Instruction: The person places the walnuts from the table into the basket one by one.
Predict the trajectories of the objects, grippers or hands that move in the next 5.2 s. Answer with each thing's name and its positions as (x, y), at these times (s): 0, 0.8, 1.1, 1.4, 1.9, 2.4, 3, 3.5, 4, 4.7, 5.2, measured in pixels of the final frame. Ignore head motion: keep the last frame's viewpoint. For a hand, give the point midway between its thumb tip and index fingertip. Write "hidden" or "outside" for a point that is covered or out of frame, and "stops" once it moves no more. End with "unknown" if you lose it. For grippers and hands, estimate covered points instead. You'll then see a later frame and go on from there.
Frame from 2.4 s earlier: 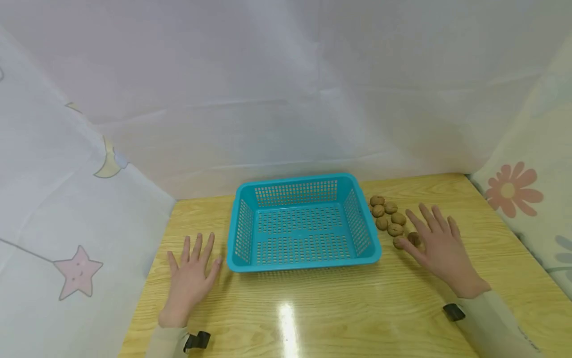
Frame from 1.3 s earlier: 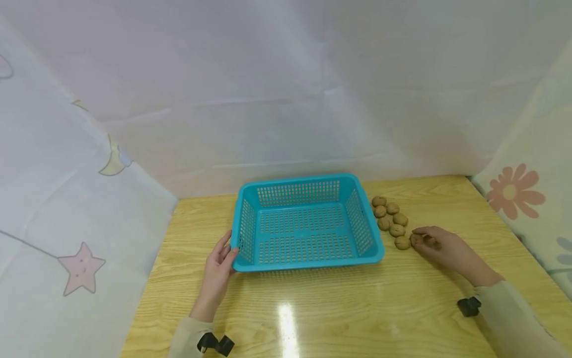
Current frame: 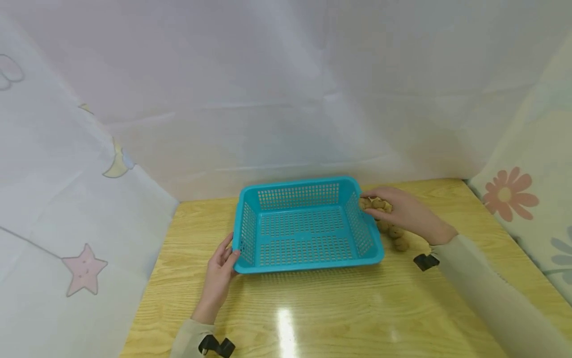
brown walnut: (365, 204) (307, 197) (293, 198) (279, 206) (278, 219) stops
right hand: (371, 206) (312, 199) (296, 200) (283, 208) (281, 222) (291, 210) (327, 201) (369, 200) (402, 215) (404, 221) (406, 218)

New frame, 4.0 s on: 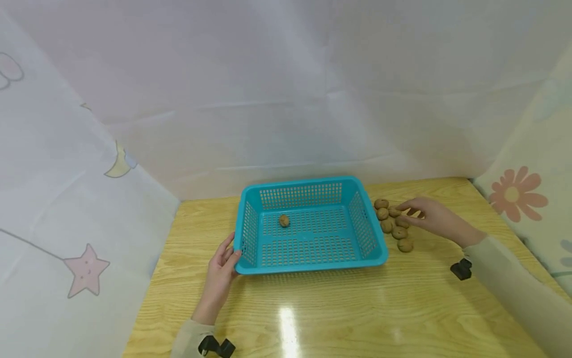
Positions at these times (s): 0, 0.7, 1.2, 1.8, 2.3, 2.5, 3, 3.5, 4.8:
brown walnut: (402, 223) (402, 222) (406, 216) (387, 201) (347, 196) (330, 196) (300, 205) (298, 212) (298, 217)
right hand: (406, 215) (408, 222) (411, 218) (393, 204) (352, 198) (333, 200) (303, 210) (301, 215) (310, 207)

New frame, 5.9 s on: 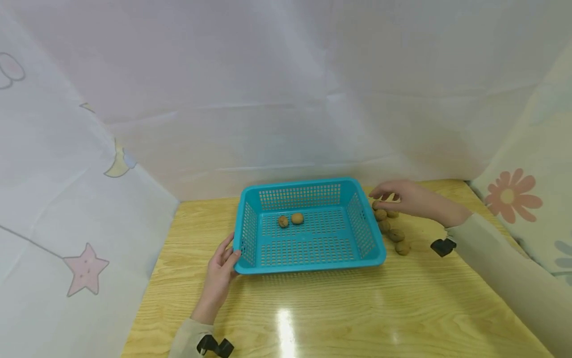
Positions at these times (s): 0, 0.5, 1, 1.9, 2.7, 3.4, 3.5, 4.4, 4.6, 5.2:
brown walnut: (396, 235) (396, 235) (395, 234) (397, 228) (383, 208) (338, 191) (331, 189) (308, 202) (310, 207) (312, 214)
right hand: (380, 203) (400, 223) (403, 233) (404, 228) (389, 208) (343, 193) (335, 192) (311, 205) (312, 209) (315, 213)

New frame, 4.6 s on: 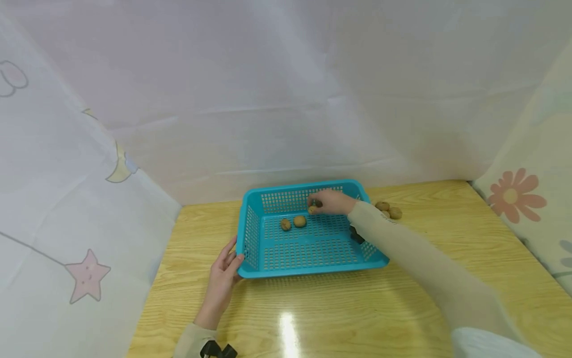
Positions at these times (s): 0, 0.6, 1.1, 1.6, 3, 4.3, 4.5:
brown walnut: (406, 249) (406, 249) (406, 249) (406, 249) (406, 249) (406, 237) (405, 230)
right hand: (315, 212) (318, 215) (324, 207) (342, 205) (411, 239) (411, 239) (410, 232)

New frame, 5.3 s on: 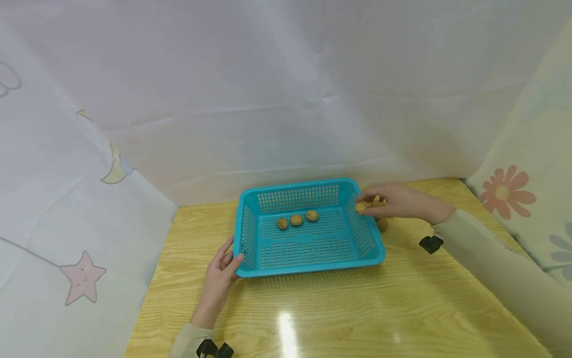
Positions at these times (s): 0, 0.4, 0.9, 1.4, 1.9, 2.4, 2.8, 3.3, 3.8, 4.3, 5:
brown walnut: (362, 207) (329, 206) (300, 216) (293, 229) (293, 236) stops
right hand: (366, 210) (332, 210) (304, 219) (297, 233) (297, 239) (301, 230) (311, 220) (335, 215) (371, 205) (397, 204) (396, 207)

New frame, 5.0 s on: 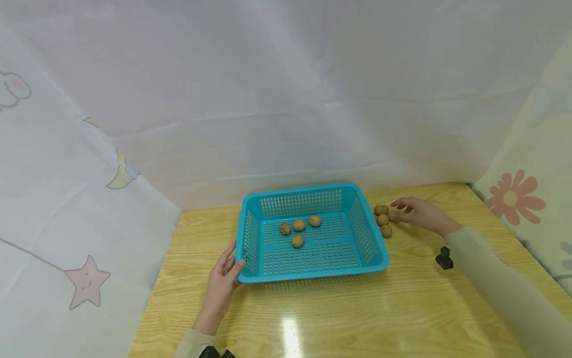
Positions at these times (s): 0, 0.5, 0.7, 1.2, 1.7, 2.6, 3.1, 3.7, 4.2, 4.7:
brown walnut: (394, 216) (393, 215) (394, 215) (401, 215) (396, 210) (354, 196) (324, 200) (310, 216) (308, 227) (311, 234)
right hand: (400, 212) (398, 216) (399, 216) (406, 216) (401, 212) (359, 198) (329, 203) (313, 219) (311, 231) (314, 237)

